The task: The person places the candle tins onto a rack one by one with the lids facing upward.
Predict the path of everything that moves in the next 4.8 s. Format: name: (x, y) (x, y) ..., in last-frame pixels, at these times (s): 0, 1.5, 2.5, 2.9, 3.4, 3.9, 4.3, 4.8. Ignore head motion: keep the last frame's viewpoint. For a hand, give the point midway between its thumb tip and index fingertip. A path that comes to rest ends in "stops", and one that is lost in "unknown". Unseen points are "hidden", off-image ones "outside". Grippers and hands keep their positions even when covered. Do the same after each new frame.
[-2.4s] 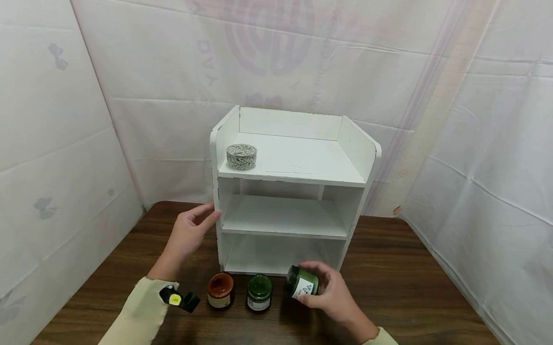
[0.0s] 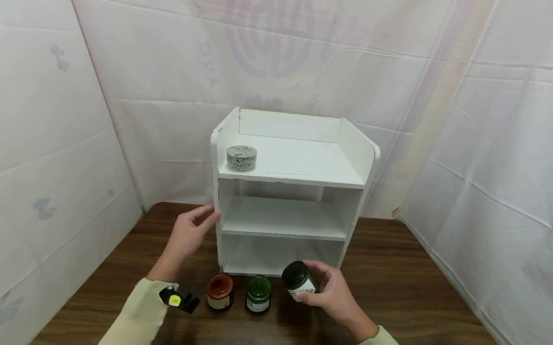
green glass candle jar with black lid and white label: (299, 280) (300, 277) (298, 278) (296, 275) (294, 271) (292, 266) (292, 261) (291, 254)
right hand: (290, 279) (291, 277) (290, 279) (287, 277) (285, 273) (285, 266) (284, 262) (284, 254)

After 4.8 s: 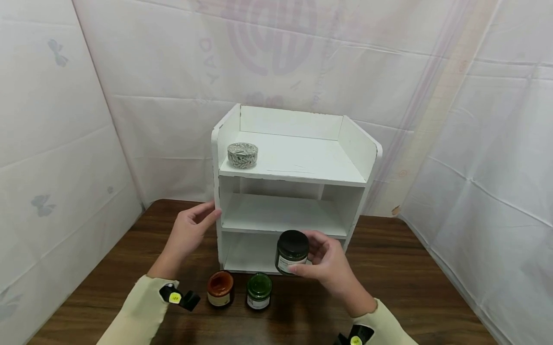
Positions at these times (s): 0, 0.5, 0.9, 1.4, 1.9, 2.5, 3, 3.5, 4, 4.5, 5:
green glass candle jar with black lid and white label: (292, 252) (290, 247) (288, 243) (290, 235) (290, 227) (292, 215) (295, 205) (294, 198) (290, 191) (286, 180) (285, 173)
right hand: (285, 252) (282, 247) (281, 242) (282, 234) (281, 226) (284, 214) (287, 204) (285, 197) (282, 189) (278, 178) (276, 171)

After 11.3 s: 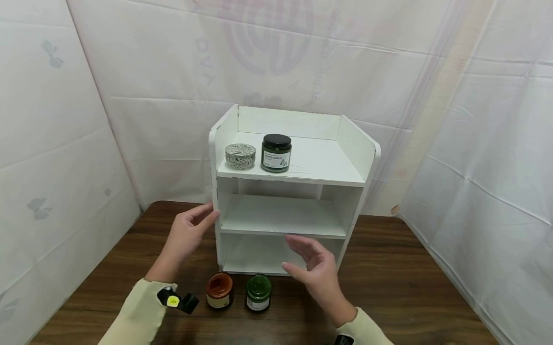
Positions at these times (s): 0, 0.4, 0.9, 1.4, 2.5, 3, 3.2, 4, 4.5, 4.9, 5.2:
right hand: (281, 253) (273, 264) (263, 275) (254, 284) (249, 290) (249, 290) (249, 290) (249, 290) (250, 288) (251, 286) (253, 284)

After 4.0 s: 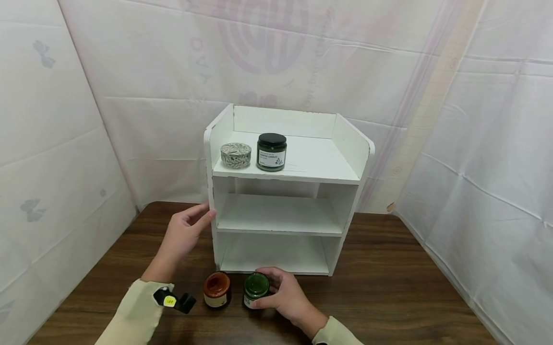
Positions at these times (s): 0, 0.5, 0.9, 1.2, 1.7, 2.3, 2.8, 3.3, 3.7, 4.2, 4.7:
dark green glass candle jar with white label: (256, 290) (257, 289) (258, 287) (259, 285) (259, 283) (261, 279) (260, 276) (260, 278) (259, 275) stops
right hand: (246, 288) (247, 287) (248, 285) (250, 283) (250, 281) (254, 277) (256, 274) (253, 275) (254, 273) stops

